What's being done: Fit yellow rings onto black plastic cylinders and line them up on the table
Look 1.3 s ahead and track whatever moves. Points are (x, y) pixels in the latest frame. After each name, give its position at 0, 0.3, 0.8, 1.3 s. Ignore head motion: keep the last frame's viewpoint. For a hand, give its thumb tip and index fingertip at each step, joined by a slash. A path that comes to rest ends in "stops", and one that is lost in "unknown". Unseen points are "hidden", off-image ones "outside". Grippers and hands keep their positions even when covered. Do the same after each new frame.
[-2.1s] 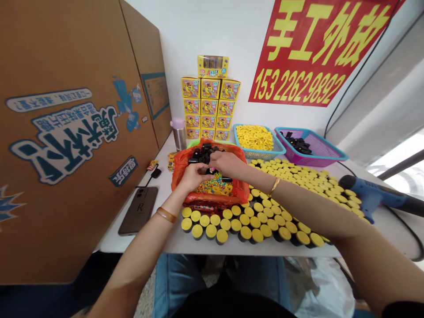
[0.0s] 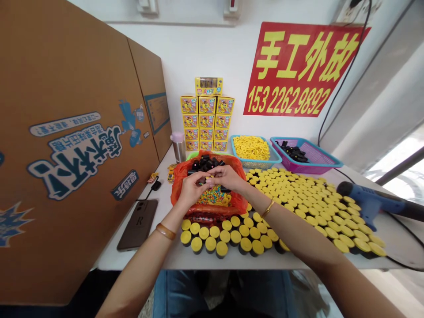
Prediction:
black plastic cylinder: (201, 181) (205, 182) (219, 193) (236, 215)
yellow ring: (209, 179) (206, 174) (220, 188) (236, 209)
left hand: (213, 183)/(211, 177) (211, 179)/(209, 176) (229, 194)/(226, 178) (233, 205)/(237, 194)
right hand: (206, 182)/(205, 177) (207, 172)/(207, 184) (218, 189)/(222, 194) (230, 209)/(235, 217)

